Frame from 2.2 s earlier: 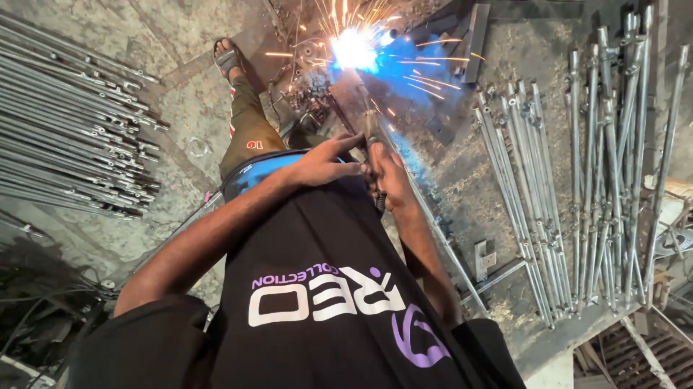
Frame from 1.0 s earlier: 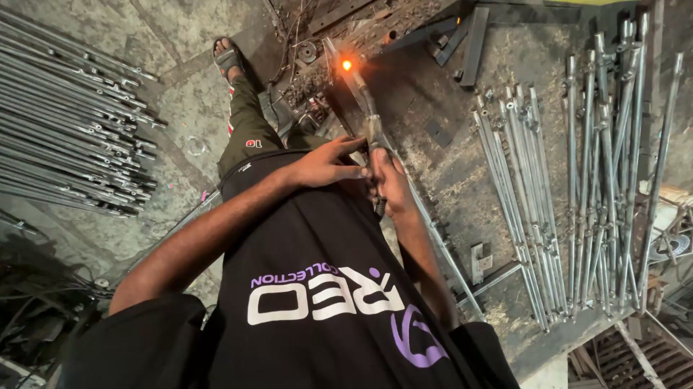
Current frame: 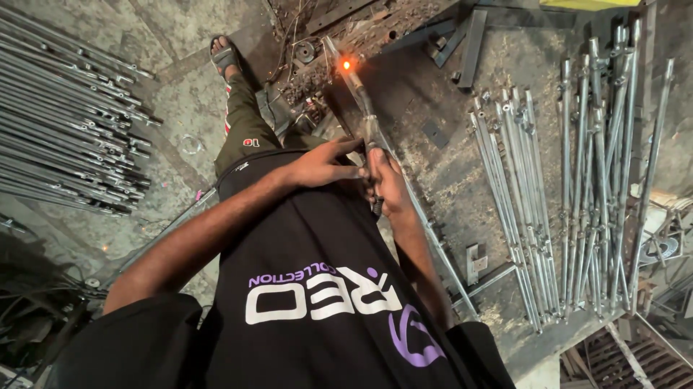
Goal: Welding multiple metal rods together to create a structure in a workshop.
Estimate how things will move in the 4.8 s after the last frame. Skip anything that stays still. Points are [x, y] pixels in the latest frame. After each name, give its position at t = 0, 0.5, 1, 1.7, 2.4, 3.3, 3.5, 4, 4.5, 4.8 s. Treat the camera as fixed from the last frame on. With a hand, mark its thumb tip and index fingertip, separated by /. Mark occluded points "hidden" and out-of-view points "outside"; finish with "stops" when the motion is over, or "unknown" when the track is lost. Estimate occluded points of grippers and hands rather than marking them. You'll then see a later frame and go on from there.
MIG welding torch: [371, 130] [369, 127] [371, 130] [372, 134] [369, 135] [369, 137] [368, 136] [372, 135] [406, 148] [416, 165]
long steel rod: [402, 177] [402, 177] [402, 177] [402, 177] [402, 177] [402, 177] [402, 177] [402, 177] [402, 177] [411, 158]
left hand: [361, 175]/[361, 138] [358, 172]/[360, 137] [361, 174]/[360, 139] [359, 177]/[360, 143] [359, 177]/[358, 143] [358, 178]/[362, 146] [360, 176]/[366, 147] [358, 176]/[361, 141] [356, 134]/[362, 125] [359, 106]/[356, 105]
right hand: [381, 150]/[368, 151] [379, 149]/[366, 150] [381, 152]/[369, 152] [381, 156]/[370, 155] [379, 155]/[366, 152] [380, 155]/[367, 162] [381, 152]/[375, 172] [383, 154]/[375, 162] [411, 172]/[390, 168] [416, 188]/[395, 185]

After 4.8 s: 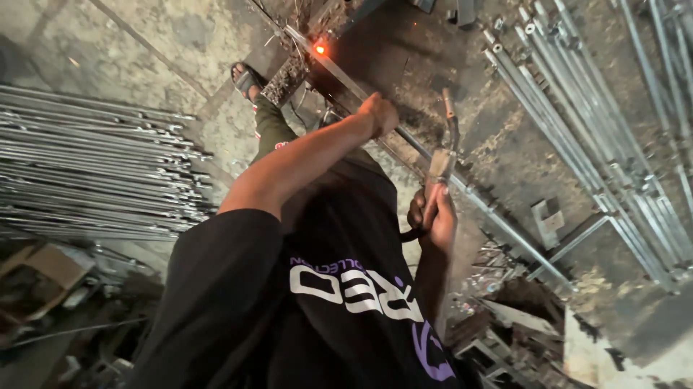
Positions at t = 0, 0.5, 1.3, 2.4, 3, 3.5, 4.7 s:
MIG welding torch: [441, 165] [443, 167] [445, 169] [448, 172] [439, 166] [418, 151] [380, 139]
long steel rod: [429, 158] [446, 156] [448, 157] [453, 158] [446, 159] [414, 185] [414, 185]
left hand: [383, 125]/[381, 125] [382, 117]/[380, 113] [378, 115]/[374, 113] [389, 114]/[393, 105] [390, 120]/[390, 115] [389, 157]/[392, 139] [376, 182]/[370, 144]
right hand: [446, 188]/[425, 190] [452, 188]/[429, 198] [451, 190]/[427, 202] [455, 194]/[432, 197] [448, 189]/[428, 190] [435, 174]/[417, 179] [393, 153]/[384, 164]

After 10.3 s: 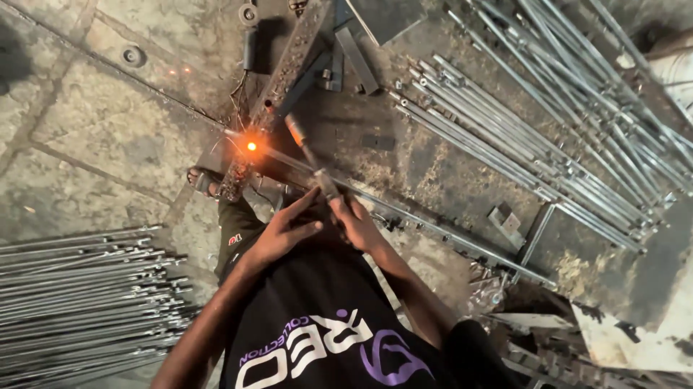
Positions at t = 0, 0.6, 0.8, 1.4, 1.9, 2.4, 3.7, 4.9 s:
MIG welding torch: [326, 185] [393, 171] [399, 173] [382, 160] [359, 149] [391, 149] [382, 139] [367, 165]
left hand: [318, 226]/[316, 187] [347, 130]/[357, 78] [350, 91]/[372, 43] [348, 135]/[349, 108] [349, 164]/[350, 136] [378, 180]/[383, 145] [375, 172]/[378, 132] [362, 198]/[358, 157]
right hand: [335, 201]/[325, 191] [388, 186]/[385, 173] [394, 189]/[391, 179] [381, 176]/[376, 165] [356, 167]/[352, 153] [395, 169]/[382, 171] [392, 158]/[371, 162] [369, 185]/[360, 165]

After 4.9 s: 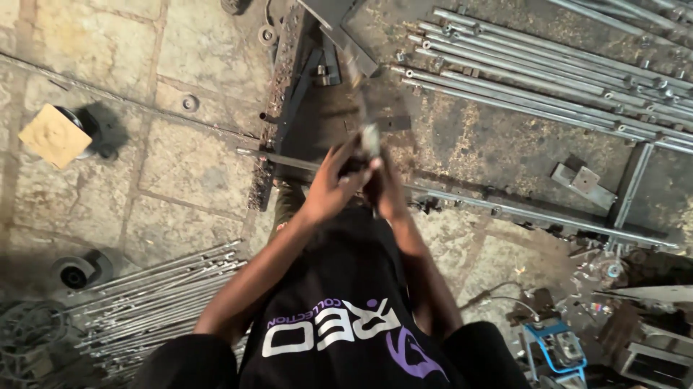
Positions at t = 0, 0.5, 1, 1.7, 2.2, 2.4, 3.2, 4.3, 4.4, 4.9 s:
MIG welding torch: [370, 140] [329, 190] [334, 183] [339, 97] [339, 94] [342, 97] [379, 60] [367, 63] [362, 61] [329, 98]
left hand: [368, 175]/[356, 134] [336, 197]/[343, 191] [336, 184]/[331, 174] [347, 121]/[328, 100] [343, 125]/[326, 98] [339, 142]/[329, 110] [354, 160]/[361, 174] [351, 168]/[355, 185] [351, 168]/[356, 184] [349, 178]/[351, 165]
right hand: [379, 161]/[371, 144] [348, 208]/[337, 186] [348, 199]/[336, 174] [352, 117]/[343, 107] [352, 113]/[342, 118] [350, 114]/[340, 113] [377, 81]/[351, 84] [372, 84]/[351, 88] [362, 83]/[344, 99] [326, 105]/[321, 126]

